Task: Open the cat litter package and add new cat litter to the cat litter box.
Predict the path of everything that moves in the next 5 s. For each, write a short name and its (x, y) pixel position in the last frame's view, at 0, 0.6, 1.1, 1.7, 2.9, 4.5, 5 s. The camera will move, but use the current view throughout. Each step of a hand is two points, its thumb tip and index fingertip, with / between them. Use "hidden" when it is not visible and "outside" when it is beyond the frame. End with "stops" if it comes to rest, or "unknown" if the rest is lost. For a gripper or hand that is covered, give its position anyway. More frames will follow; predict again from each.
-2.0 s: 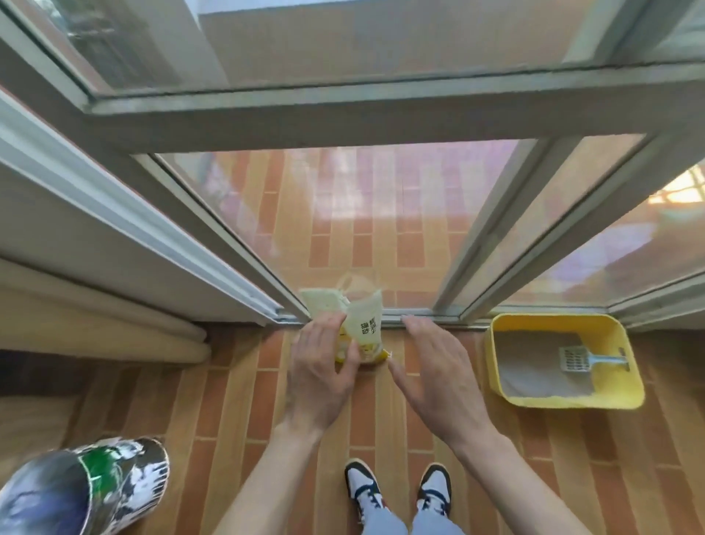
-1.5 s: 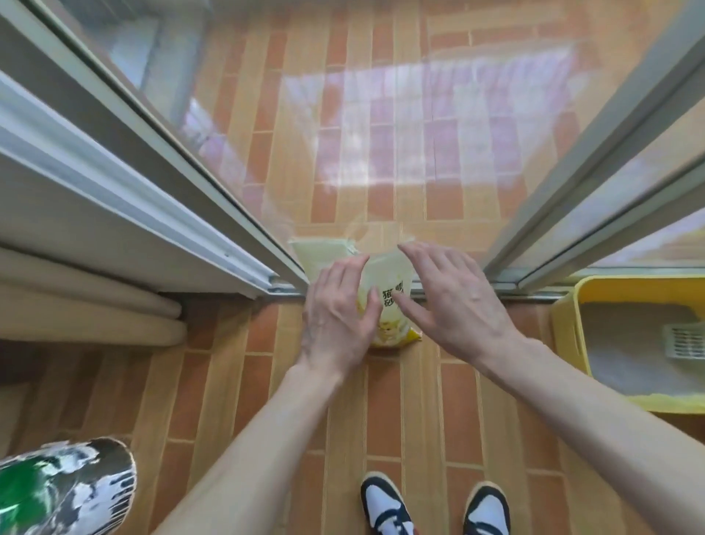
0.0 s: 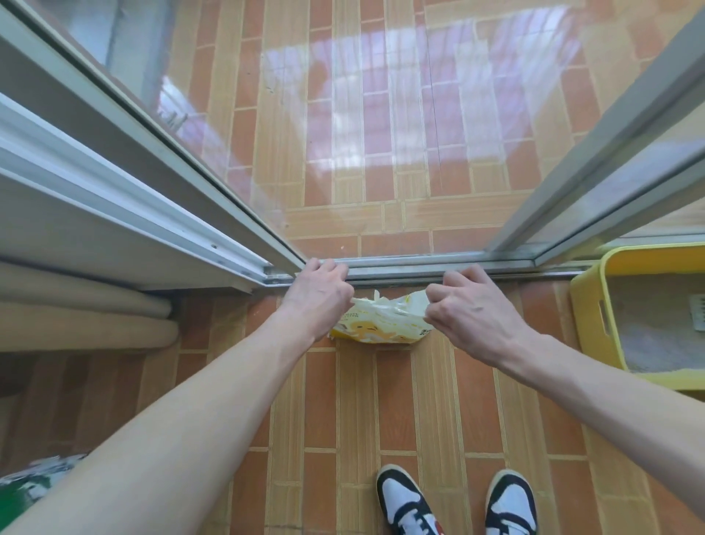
white and yellow cat litter package: (381, 317) (450, 350) (521, 402) (539, 416) (560, 417) (639, 413) outside
left hand: (353, 297)/(343, 297) (450, 348)/(434, 357) (608, 464)/(593, 468) (623, 478)/(635, 500) outside outside outside/(608, 520)
right hand: (436, 312)/(454, 329) (570, 375)/(594, 392) outside outside (644, 491)/(631, 494) outside unknown

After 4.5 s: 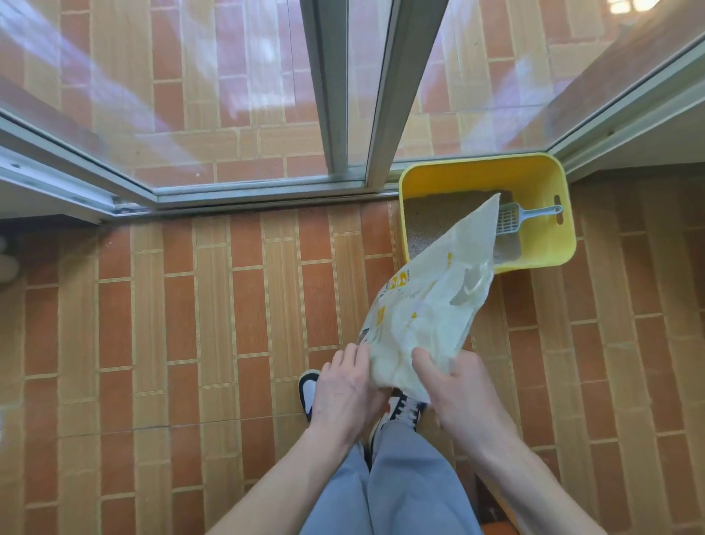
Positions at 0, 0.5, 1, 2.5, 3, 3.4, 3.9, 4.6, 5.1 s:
white and yellow cat litter package: (432, 300) (490, 297) (467, 288) (401, 260) (402, 243) (405, 225) (410, 223) (431, 220) (442, 201)
left hand: (386, 381)/(366, 364) (345, 380)/(346, 359) (320, 362)/(325, 357) (277, 303)/(275, 302) (285, 275)/(282, 272) (281, 265)/(281, 252) (289, 244)/(289, 236) (319, 225)/(318, 217) (325, 208)/(324, 199)

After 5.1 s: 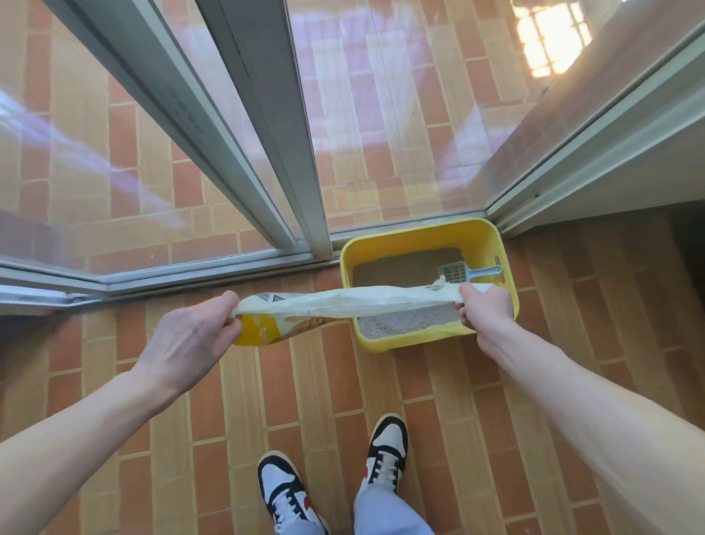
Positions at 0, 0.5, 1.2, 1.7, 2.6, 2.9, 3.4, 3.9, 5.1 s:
white and yellow cat litter package: (350, 304) (340, 281) (349, 284) (369, 294) (355, 279) (364, 278) (399, 293) (410, 302) (386, 288)
left hand: (231, 325)/(223, 324) (226, 299)/(215, 299) (240, 290)/(227, 291) (263, 296)/(250, 297) (250, 275)/(238, 278) (264, 278)/(254, 280) (299, 293)/(287, 297) (315, 300)/(303, 303) (286, 287)/(274, 289)
right hand: (467, 290)/(461, 295) (464, 255)/(457, 261) (472, 274)/(465, 279) (485, 293)/(479, 296) (479, 267)/(473, 272) (493, 263)/(486, 267) (525, 277)/(516, 281) (540, 292)/(530, 297) (519, 266)/(509, 271)

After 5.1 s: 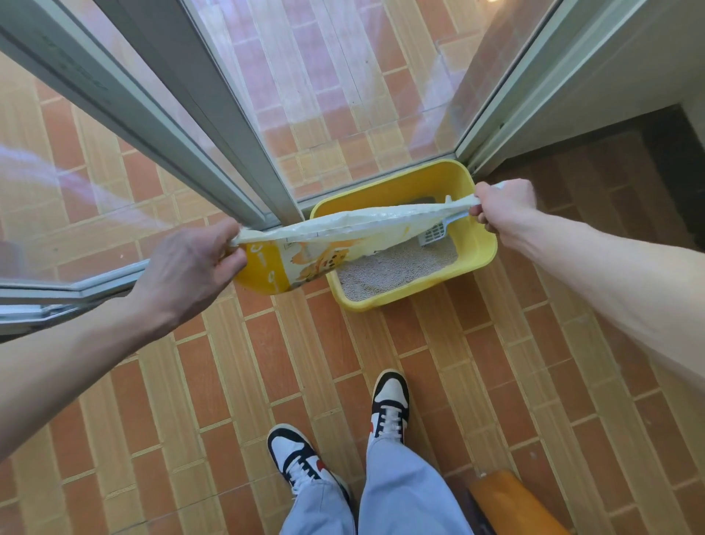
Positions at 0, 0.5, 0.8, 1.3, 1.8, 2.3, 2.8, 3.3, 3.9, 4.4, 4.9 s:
white and yellow cat litter package: (347, 237) (351, 206) (364, 211) (357, 253) (296, 283) (267, 283) (299, 268) (340, 259) (374, 259) (329, 255) (309, 266)
left hand: (238, 250)/(223, 253) (247, 229)/(237, 231) (265, 227)/(254, 232) (254, 281)/(240, 282) (193, 337)/(176, 339) (162, 342)/(148, 350) (194, 322)/(182, 329) (234, 289)/(219, 294) (267, 282)/(251, 287) (213, 300)/(196, 305) (197, 315)/(179, 320)
right hand: (482, 193)/(475, 202) (488, 146)/(480, 162) (496, 160)/(489, 171) (480, 205)/(475, 219) (417, 217)/(414, 230) (382, 199)/(384, 210) (417, 195)/(417, 209) (464, 203)/(462, 214) (501, 210)/(498, 219) (452, 188)/(449, 206) (437, 190)/(433, 206)

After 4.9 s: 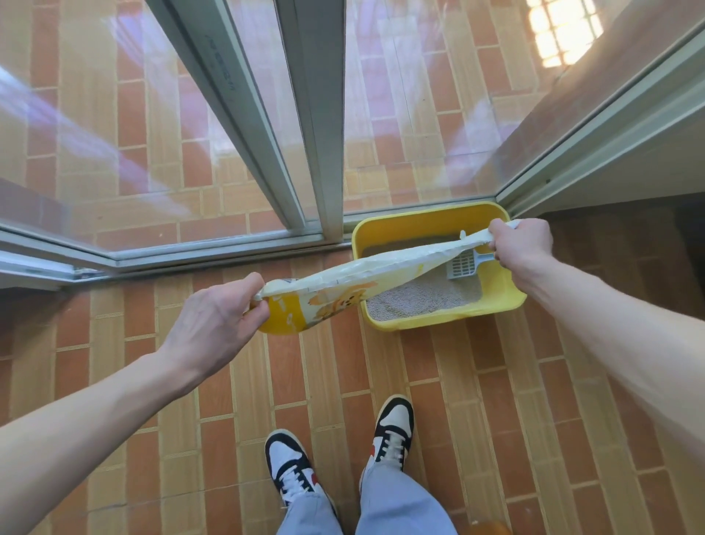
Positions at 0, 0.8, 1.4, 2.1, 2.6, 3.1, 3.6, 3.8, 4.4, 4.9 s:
white and yellow cat litter package: (369, 278) (367, 291) (347, 304) (337, 308) (313, 313) (215, 342) (24, 351) outside (47, 306) (93, 286)
left hand: (260, 304)/(248, 305) (258, 319)/(250, 324) (273, 333)/(262, 321) (320, 319)/(321, 324) (284, 331)/(280, 332) (142, 356)/(148, 359) outside outside outside (44, 277)/(40, 281)
right hand: (496, 230)/(490, 244) (490, 251)/(484, 250) (412, 273)/(408, 280) (331, 308)/(323, 331) (395, 291)/(386, 245) (295, 308)/(306, 306) (103, 319)/(137, 327) (70, 323)/(88, 325) (91, 279)/(122, 285) (130, 261)/(158, 267)

